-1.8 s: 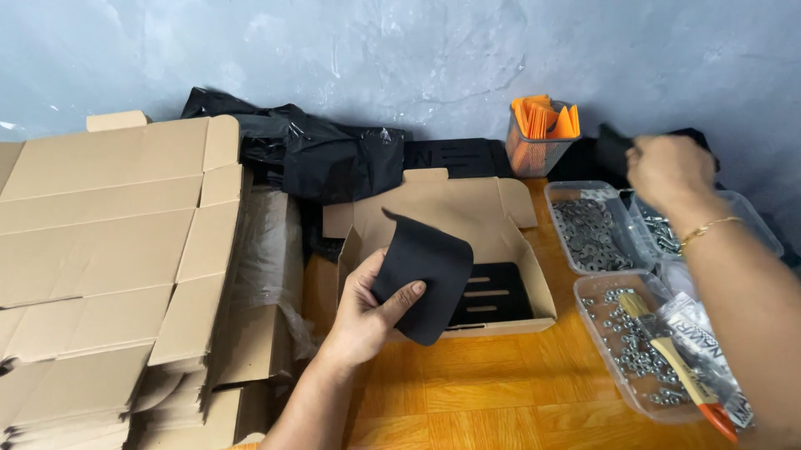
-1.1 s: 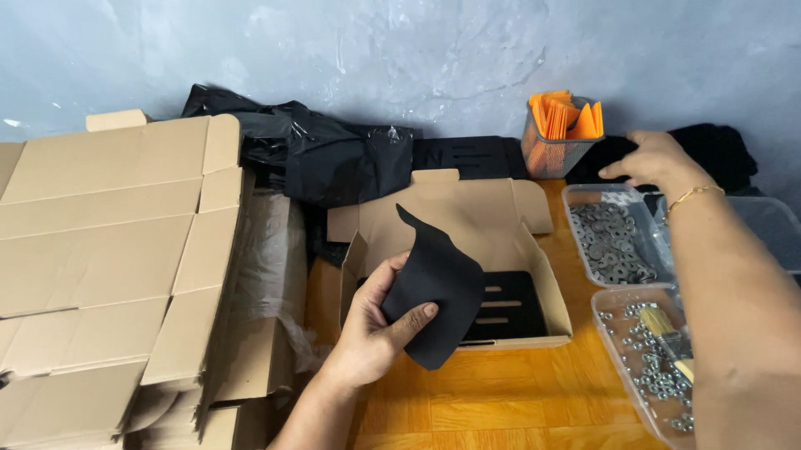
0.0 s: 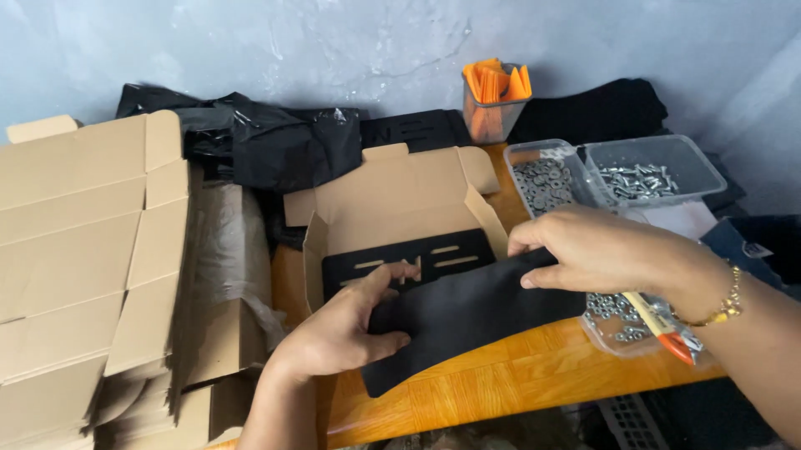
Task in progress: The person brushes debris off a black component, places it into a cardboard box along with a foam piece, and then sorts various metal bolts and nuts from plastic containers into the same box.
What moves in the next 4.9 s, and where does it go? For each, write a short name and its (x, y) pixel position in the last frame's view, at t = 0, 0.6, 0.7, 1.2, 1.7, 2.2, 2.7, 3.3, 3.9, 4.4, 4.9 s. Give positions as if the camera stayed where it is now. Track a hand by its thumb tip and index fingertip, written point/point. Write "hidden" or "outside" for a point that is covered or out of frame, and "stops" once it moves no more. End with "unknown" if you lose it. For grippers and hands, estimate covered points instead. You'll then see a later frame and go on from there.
black foam pad: (469, 310) (469, 340) (462, 339) stops
paintbrush with orange-tipped handle: (645, 312) (634, 290) (633, 287) (642, 276) (516, 330) (523, 321) (520, 335) (556, 303) (532, 329) (600, 331) (544, 305)
left hand: (405, 338)/(420, 275) (397, 338)/(416, 289) (389, 334)/(415, 287) (404, 334)/(414, 308) (431, 352)/(424, 315) (435, 347)/(425, 319) (434, 347)/(428, 315) (424, 354)/(420, 324) (413, 360)/(414, 328) stops
right hand: (526, 286)/(516, 264) (632, 306)/(643, 314) (640, 305)/(644, 307) (652, 303)/(635, 262) (551, 352)/(507, 314) (548, 350)/(519, 307) (521, 354)/(517, 322) (564, 314)/(565, 293) (544, 346)/(539, 333) (640, 388)/(613, 370) (550, 312)/(550, 297)

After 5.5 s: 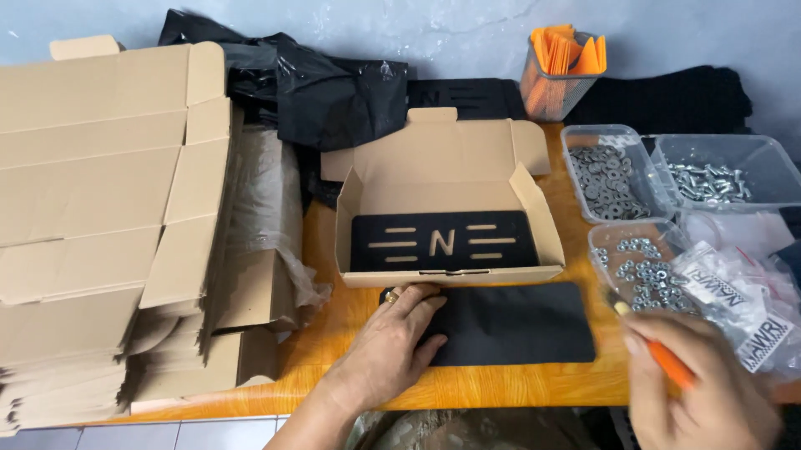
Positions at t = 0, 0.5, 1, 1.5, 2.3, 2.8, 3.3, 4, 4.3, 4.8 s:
black foam pad: (486, 325) (486, 325) (486, 325) (486, 325) (486, 325) (500, 314) (497, 320) (485, 318) stops
paintbrush with orange-tipped handle: (636, 328) (429, 352) (657, 329) (613, 351) (554, 345) (658, 316) (636, 324) (600, 337) (540, 325) (491, 336)
left hand: (443, 336)/(445, 295) (410, 319)/(427, 281) (458, 350)/(443, 305) (462, 366)/(443, 310) (459, 363)/(443, 316) (428, 328)/(438, 315) (427, 313)/(425, 281) (424, 306)/(414, 296) (416, 305)/(409, 309) (421, 322)/(433, 302)
right hand: (632, 337)/(628, 327) (446, 368)/(433, 353) (649, 326)/(647, 315) (619, 350)/(617, 327) (569, 374)/(563, 362) (679, 321)/(666, 311) unknown

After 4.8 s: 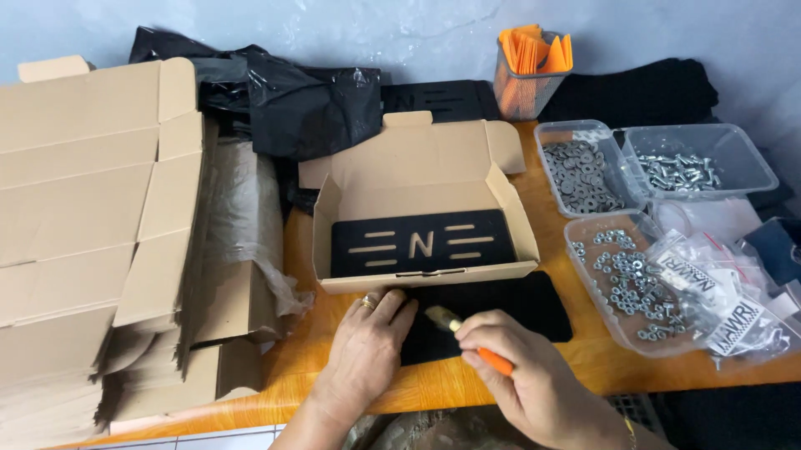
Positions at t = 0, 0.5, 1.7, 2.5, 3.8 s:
paintbrush with orange-tipped handle: (466, 335) (537, 359) (531, 324) (424, 356) (493, 346)
left hand: (402, 326)/(414, 306) (391, 328)/(417, 299) (429, 340)/(418, 302) (397, 318)/(404, 289) (413, 356)/(423, 310)
right hand: (481, 356)/(470, 341) (566, 370)/(557, 362) (553, 334)/(547, 315) (444, 367)/(433, 357) (533, 362)/(522, 354)

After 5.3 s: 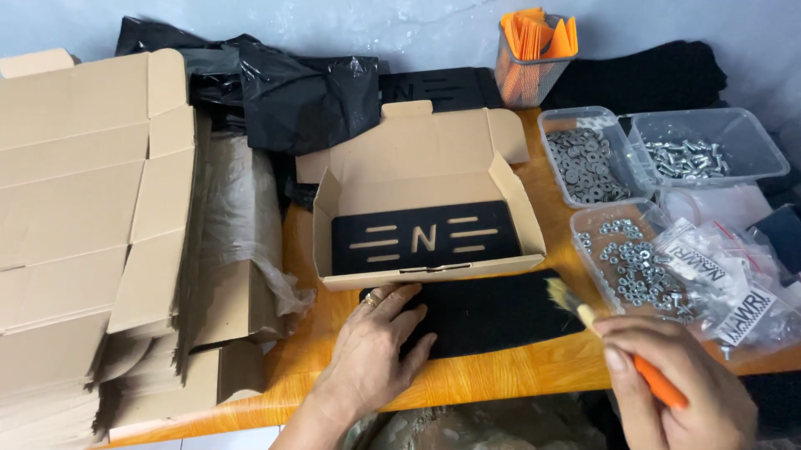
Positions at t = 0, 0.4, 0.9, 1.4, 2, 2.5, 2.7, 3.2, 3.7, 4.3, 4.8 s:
paintbrush with orange-tipped handle: (598, 325) (585, 335) (561, 343) (442, 358) (564, 373) (536, 361) (443, 351) (584, 367) (557, 361) (565, 344) (486, 350)
left hand: (432, 335)/(426, 312) (432, 335)/(424, 312) (430, 338)/(422, 317) (423, 350)/(413, 288) (431, 342)/(421, 303) (431, 343)/(420, 296) (428, 346)/(420, 284) (430, 342)/(420, 296) (432, 341)/(422, 294) (431, 340)/(423, 295) (402, 310)/(395, 306)
right hand: (602, 350)/(597, 341) (586, 355)/(587, 339) (557, 370)/(554, 360) (462, 399)/(453, 384) (589, 396)/(580, 378) (555, 392)/(544, 378) (467, 397)/(452, 375) (616, 394)/(605, 383) (589, 404)/(573, 389) (593, 383)/(582, 367) (515, 395)/(502, 379)

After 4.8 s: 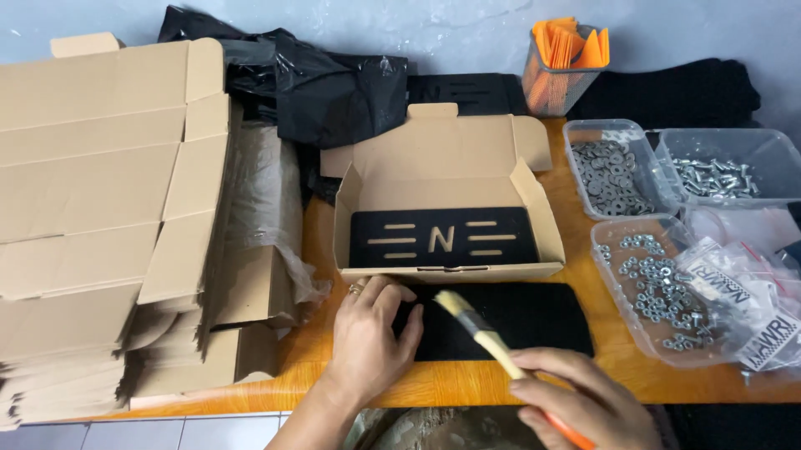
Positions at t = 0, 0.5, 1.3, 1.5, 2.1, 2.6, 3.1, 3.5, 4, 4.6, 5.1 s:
paintbrush with orange-tipped handle: (501, 354) (620, 339) (437, 342) (430, 340) (430, 338) (605, 348) (643, 335) (592, 314) (595, 316) (558, 329) (547, 364)
left hand: (417, 308)/(410, 304) (413, 312)/(405, 309) (423, 344)/(410, 286) (420, 349)/(409, 285) (425, 351)/(409, 285) (427, 344)/(422, 296) stops
right hand: (528, 400)/(516, 384) (617, 355)/(617, 338) (452, 381)/(440, 358) (450, 374)/(437, 360) (451, 356)/(437, 348) (624, 346)/(618, 341) (651, 338)/(651, 326) (598, 345)/(597, 324) (598, 342)/(595, 324) (570, 366)/(570, 347) (574, 376)/(570, 371)

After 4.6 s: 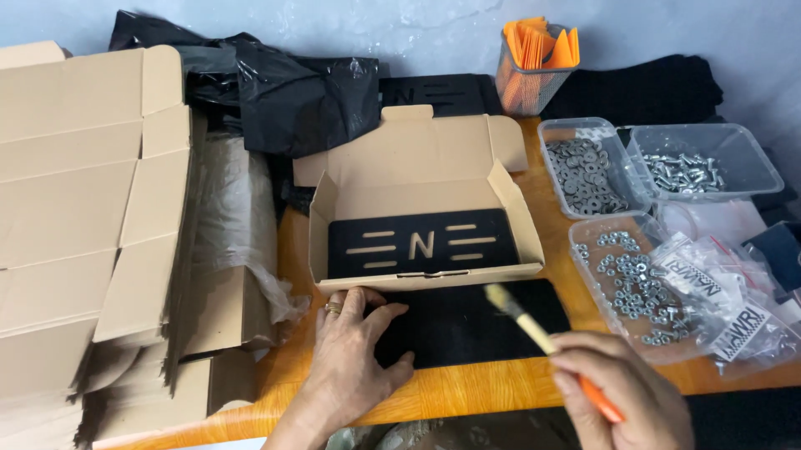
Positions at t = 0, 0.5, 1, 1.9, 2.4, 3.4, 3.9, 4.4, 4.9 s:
paintbrush with orange-tipped handle: (541, 339) (532, 374) (539, 330) (586, 314) (702, 394) (483, 378) (537, 374) (695, 300) (671, 286)
right hand: (554, 376)/(553, 357) (559, 385)/(554, 380) (556, 357)/(551, 340) (594, 338)/(590, 322) (725, 386)/(716, 376) (513, 416)/(507, 404) (565, 411)/(555, 393) (722, 342)/(716, 318) (661, 314)/(666, 296)

